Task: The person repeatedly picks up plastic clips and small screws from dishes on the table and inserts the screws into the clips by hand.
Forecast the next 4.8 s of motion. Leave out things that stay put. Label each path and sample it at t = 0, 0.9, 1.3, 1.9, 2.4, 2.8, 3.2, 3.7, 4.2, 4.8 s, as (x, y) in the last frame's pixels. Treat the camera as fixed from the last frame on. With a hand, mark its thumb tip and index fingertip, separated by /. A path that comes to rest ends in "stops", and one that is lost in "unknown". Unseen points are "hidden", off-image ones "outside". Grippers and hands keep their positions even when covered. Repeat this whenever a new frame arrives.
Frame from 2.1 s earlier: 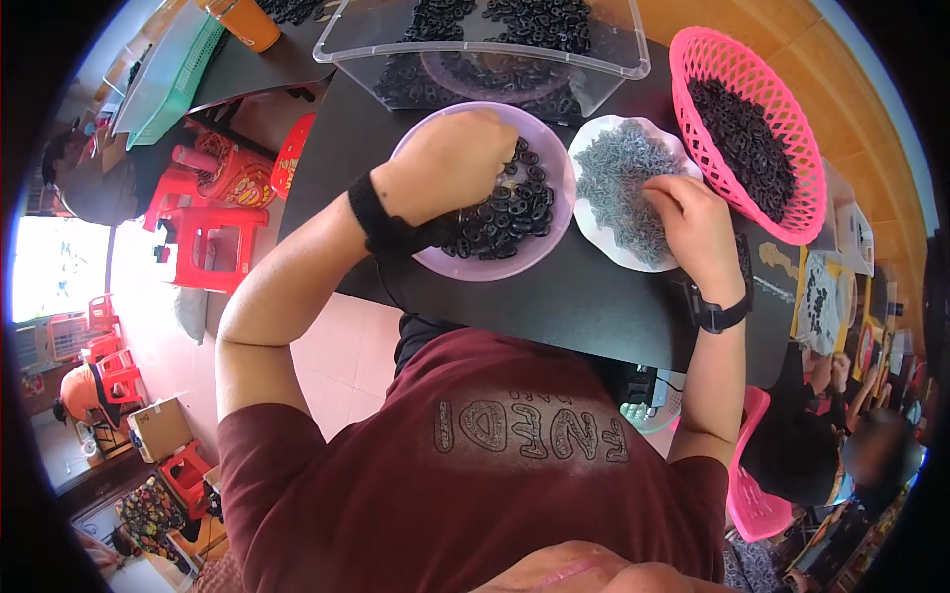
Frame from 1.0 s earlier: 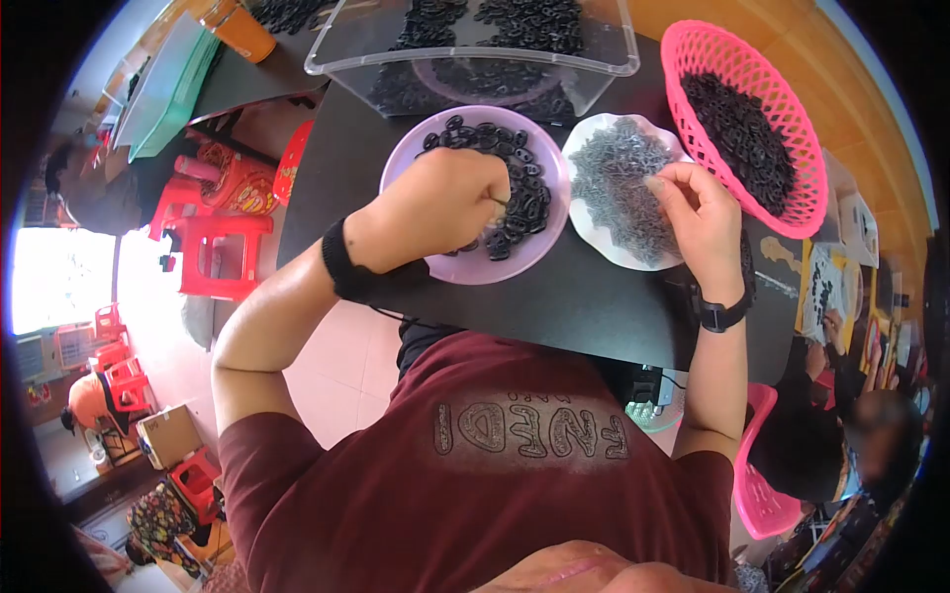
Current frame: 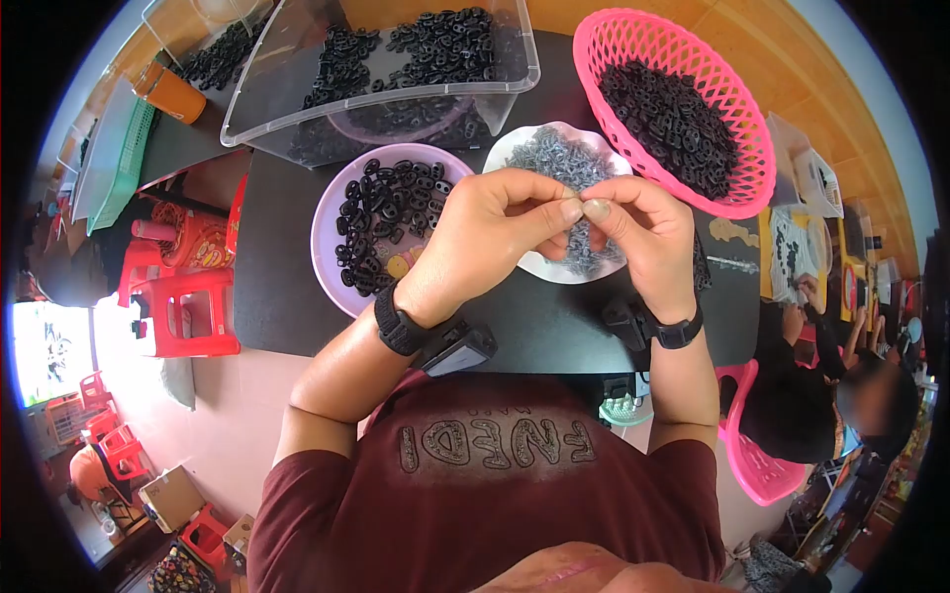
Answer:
black plastic clip piece: (577, 199) (571, 194) (580, 196) (571, 205) (545, 183) (558, 190) (589, 201) (613, 201) (609, 200) (554, 213)
small metal screw: (582, 200) hidden hidden hidden hidden (569, 210) (595, 209) (617, 210) (609, 208) hidden
left hand: (570, 206)/(571, 208) (560, 200)/(559, 199) (564, 206)/(567, 199) (558, 206)/(570, 180) (544, 192)/(559, 172) (544, 192)/(553, 176) (567, 203)/(579, 181) (595, 215)/(599, 190) (588, 213)/(596, 187) (398, 180)/(402, 163)
right hand: (592, 206)/(585, 195) (587, 204)/(585, 190) (594, 205)/(596, 190) (591, 207)/(587, 193) (577, 220)/(572, 210) (582, 216)/(580, 204) (598, 218)/(610, 203) (612, 217)/(630, 208) (607, 221)/(623, 205) (556, 224)/(551, 208)

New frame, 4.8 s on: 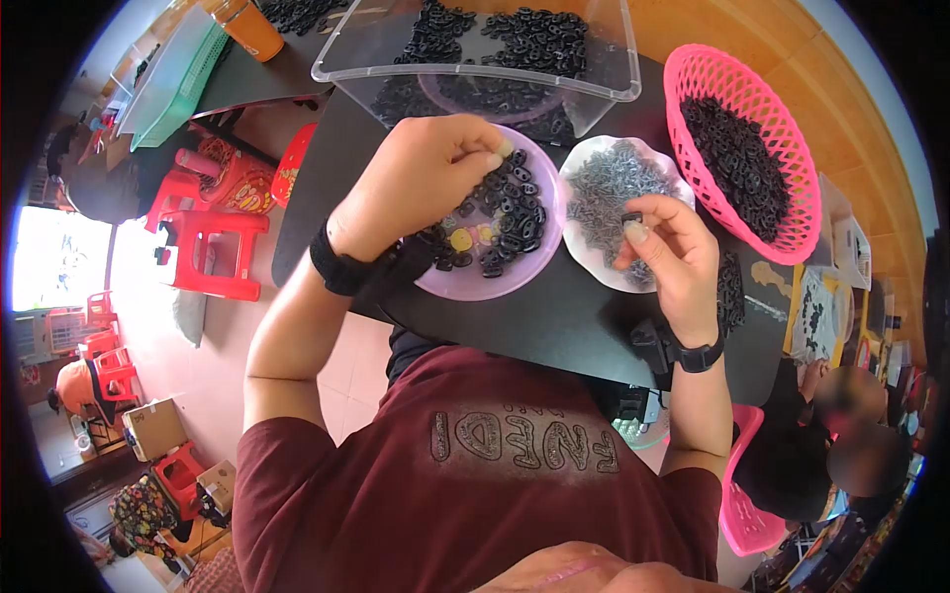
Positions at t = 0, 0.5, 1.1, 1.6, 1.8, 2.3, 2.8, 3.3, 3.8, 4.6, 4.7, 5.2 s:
black plastic clip piece: (632, 218) (630, 219) (652, 211) (647, 216) (647, 219) (646, 208) (652, 213) (653, 213) (647, 213) (656, 210) stops
black plastic clip piece: hidden hidden (625, 200) (621, 214) (625, 210) (632, 234) (635, 225) (625, 220) (636, 234) (642, 220) stops
left hand: (493, 153)/(497, 139) (474, 178)/(471, 168) (616, 199)/(625, 185) (622, 211)/(632, 193) (621, 227)/(633, 200) (621, 233)/(635, 197) (623, 228)/(639, 190) (626, 229)/(631, 216) (626, 226)/(629, 210) (624, 210)/(628, 192) (629, 213)/(634, 197) (633, 217)/(644, 215)
right hand: (633, 229)/(631, 213) (630, 228)/(630, 213) (652, 223)/(646, 202) (652, 226)/(645, 212) (653, 225)/(649, 212) (653, 221)/(648, 208) (661, 222)/(652, 207) (663, 222)/(656, 208) (659, 219)/(654, 207) (668, 220)/(661, 202) stops

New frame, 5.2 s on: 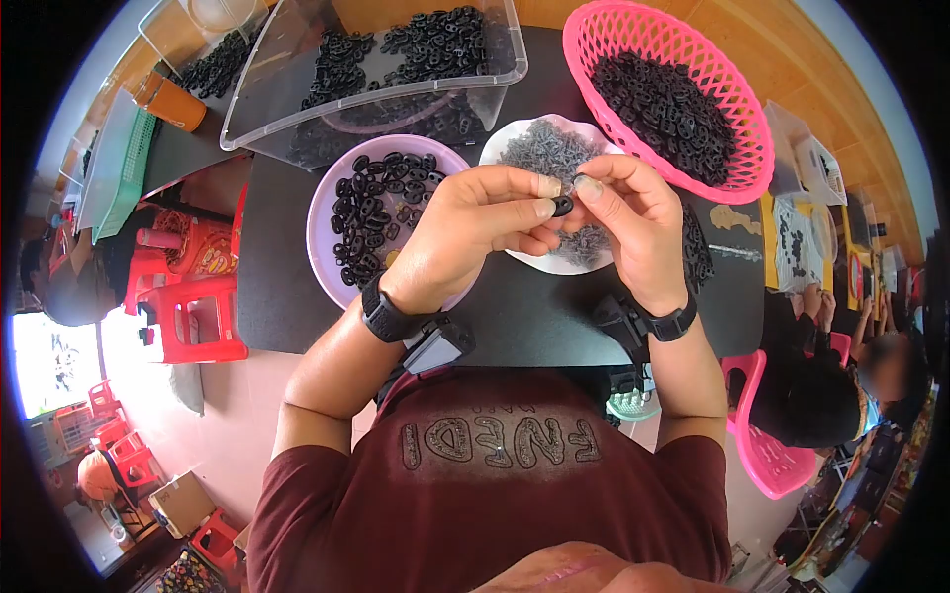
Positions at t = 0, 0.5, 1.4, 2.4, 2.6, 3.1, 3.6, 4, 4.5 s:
black plastic clip piece: (579, 179) (581, 179) (580, 183) (567, 192) (568, 190) (565, 196) (559, 201) (556, 199) (550, 204)
left hand: (545, 201)/(561, 195) (538, 195)/(555, 192) (545, 205)/(556, 188) (548, 207)/(550, 190) (547, 207)/(550, 192) (542, 219)/(543, 200) (535, 220)/(539, 207) (534, 211)/(532, 202) (531, 209)/(524, 205)
right hand: (586, 189)/(580, 172) (590, 187)/(584, 173) (591, 188)/(584, 173) (581, 197)/(574, 183) (582, 195)/(575, 181) (579, 198)/(572, 186) (567, 209)/(563, 201) (557, 221)/(552, 187) (554, 229)/(544, 191)

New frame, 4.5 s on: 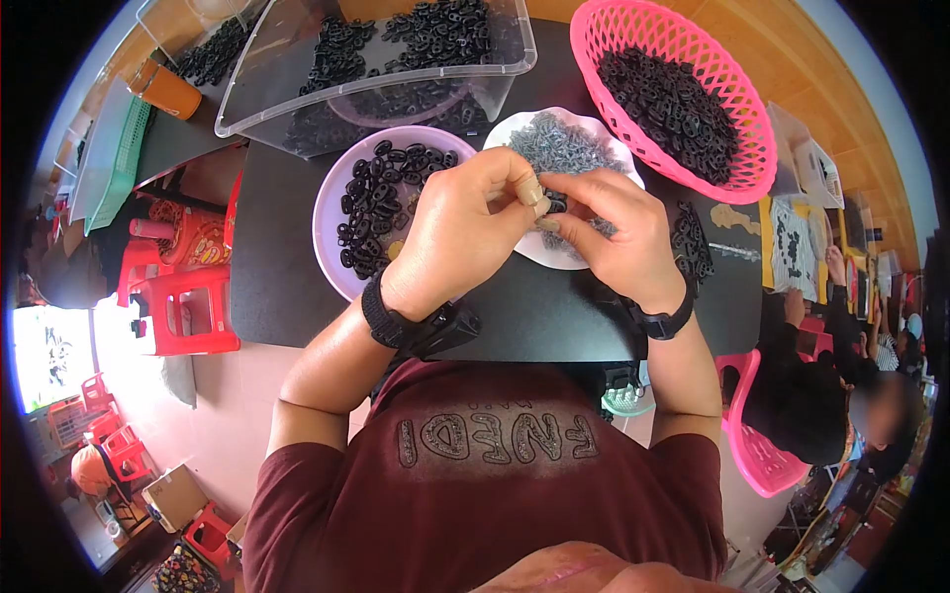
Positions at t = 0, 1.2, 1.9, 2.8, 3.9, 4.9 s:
black plastic clip piece: hidden hidden hidden hidden (536, 156) (579, 178)
small metal screw: hidden hidden hidden hidden (558, 181) (585, 191)
left hand: (535, 202)/(529, 197) (533, 205)/(513, 206) (535, 201)/(513, 201) (397, 216)/(397, 208) (528, 162)/(532, 154) (558, 177)/(570, 162)
right hand: (558, 223)/(549, 184) (558, 220)/(553, 188) (557, 216)/(552, 187) (578, 217)/(569, 204) (572, 182)/(571, 169) (585, 201)/(596, 184)

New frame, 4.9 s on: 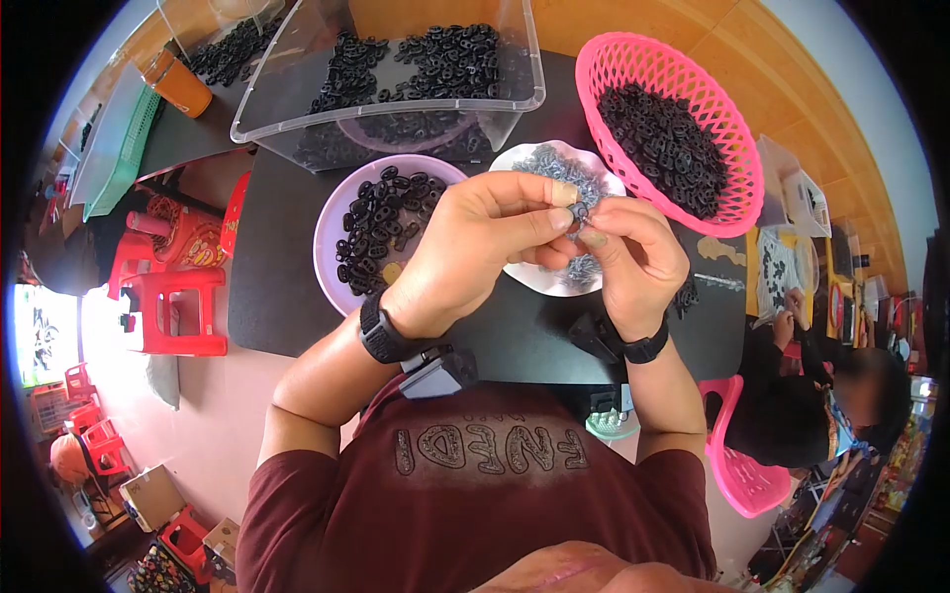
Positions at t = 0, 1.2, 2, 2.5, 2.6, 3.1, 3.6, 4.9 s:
black plastic clip piece: (577, 212) (595, 216) (571, 234) (578, 211) (578, 208) (568, 208) (558, 221) (560, 223)
left hand: (559, 211)/(570, 197) (573, 222)/(583, 202) (533, 232)/(544, 217) (402, 201)/(404, 192) (403, 207)/(399, 199) (432, 226)/(429, 208) (548, 256)/(549, 234) (538, 238)/(540, 222)
right hand: (582, 233)/(592, 218) (589, 239)/(604, 232) (576, 243)/(582, 222) (591, 216)/(586, 196) (589, 214)/(581, 193) (572, 219)/(566, 195) (566, 229)/(553, 209) (570, 230)/(563, 216)

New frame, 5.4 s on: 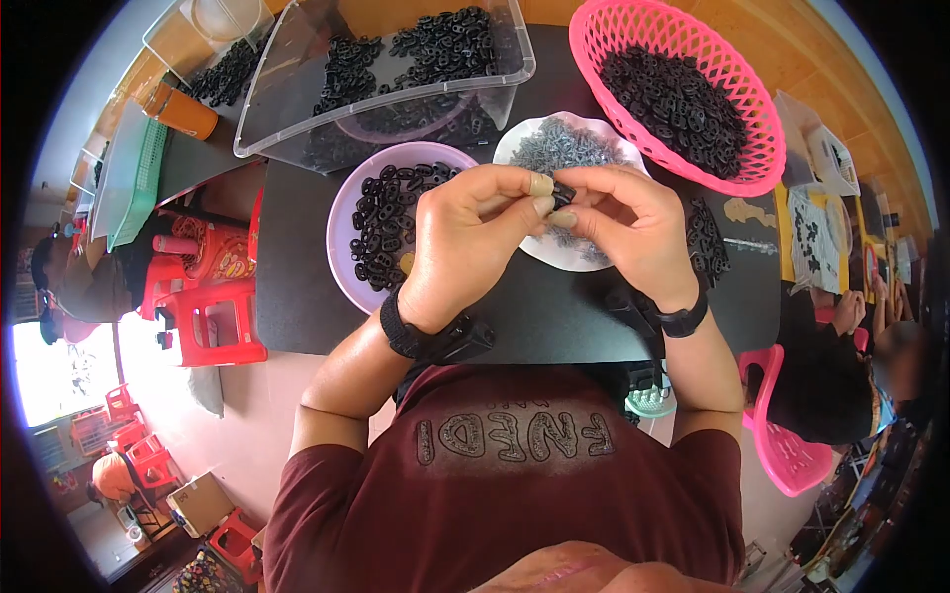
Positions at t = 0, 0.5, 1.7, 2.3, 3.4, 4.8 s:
left hand: (543, 202)/(541, 187) (539, 198)/(537, 182) (434, 293)/(373, 126) (477, 194)/(472, 49) (440, 196)/(429, 76) (461, 384)/(481, 361)

